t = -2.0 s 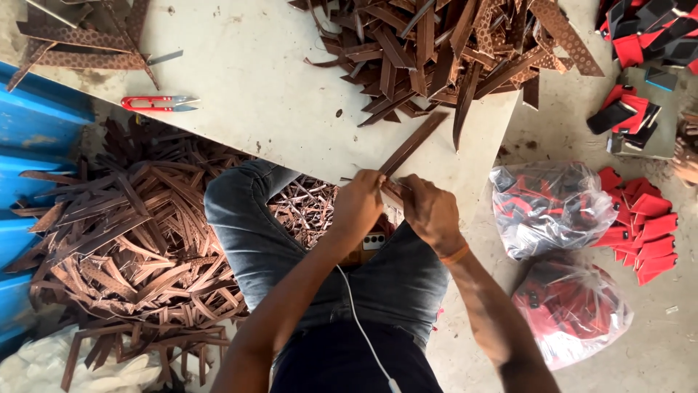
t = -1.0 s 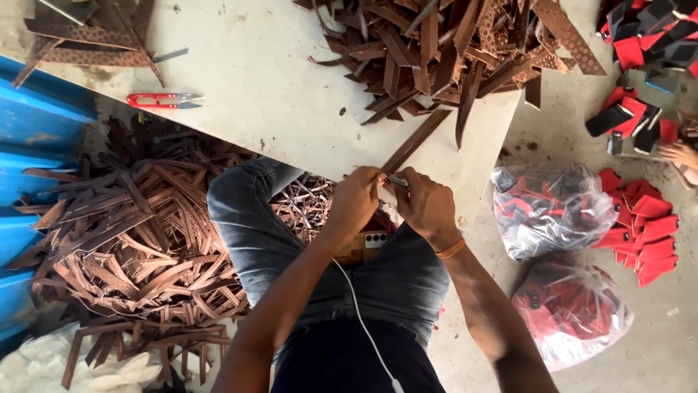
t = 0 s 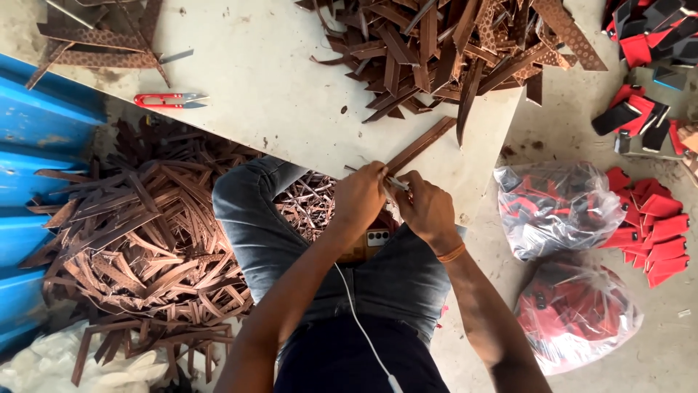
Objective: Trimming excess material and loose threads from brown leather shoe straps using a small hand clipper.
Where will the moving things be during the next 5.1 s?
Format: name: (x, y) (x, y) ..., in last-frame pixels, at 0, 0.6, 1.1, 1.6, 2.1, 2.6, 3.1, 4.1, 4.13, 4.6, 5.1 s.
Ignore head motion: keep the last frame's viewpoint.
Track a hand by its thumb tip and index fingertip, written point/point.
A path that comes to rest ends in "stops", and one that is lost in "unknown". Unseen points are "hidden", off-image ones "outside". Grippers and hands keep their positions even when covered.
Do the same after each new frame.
small metal thread clipper: (399, 186) (400, 183) (398, 180) (396, 179) (397, 180) (392, 185) (391, 183) (428, 196) (429, 196) (433, 194) (441, 191)
brown V-shaped leather strap: (399, 163) (399, 161) (399, 162) (397, 163) (396, 162) (393, 166) (392, 167) (382, 174) (383, 173) (391, 174) (283, 187)
left hand: (385, 173)/(382, 171) (374, 171)/(371, 170) (373, 164)/(374, 169) (374, 164)/(374, 173) (371, 166)/(372, 169) (369, 172)/(365, 172) (367, 168)/(367, 176) (353, 197)/(350, 194) (359, 195)/(355, 190) (389, 183)/(374, 175) (285, 205)/(286, 195)
right hand: (398, 189)/(405, 181) (398, 184)/(407, 178) (392, 184)/(403, 178) (392, 181)/(403, 173) (391, 181)/(401, 175) (389, 188)/(397, 178) (390, 186)/(397, 175) (412, 195)/(423, 185) (412, 194)/(423, 185) (417, 190)/(423, 187) (425, 190)/(427, 186)

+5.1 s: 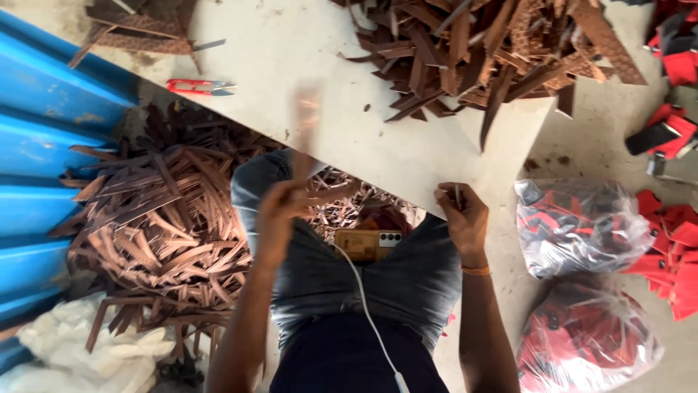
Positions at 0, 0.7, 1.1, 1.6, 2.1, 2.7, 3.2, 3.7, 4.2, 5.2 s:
small metal thread clipper: (457, 196) (464, 202) (475, 206) (445, 212) (474, 223) (437, 187) (423, 185) (437, 171) (439, 182) (420, 181)
brown V-shaped leather strap: (302, 175) (174, 218) stops
brown V-shaped leather strap: (497, 93) (497, 93) (464, 140) (402, 201) (411, 184) (395, 165) (407, 178) (405, 162) (411, 165) (412, 166)
left hand: (302, 194)/(304, 185) (456, 140)/(452, 129) (469, 147)/(459, 156) (411, 245)/(409, 243) (415, 196)/(417, 187) (392, 172)/(388, 157) (400, 174)/(416, 161) (398, 179)/(403, 165) (408, 182)/(411, 173) (402, 175)/(404, 173)
right hand: (440, 194)/(443, 190) (447, 195)/(448, 192) (457, 197)/(452, 194) (424, 209)/(424, 196) (455, 210)/(452, 194) (428, 183)/(434, 174) (412, 182)/(422, 179) (425, 166)/(434, 167) (410, 181)/(419, 161) (420, 185)/(422, 175)

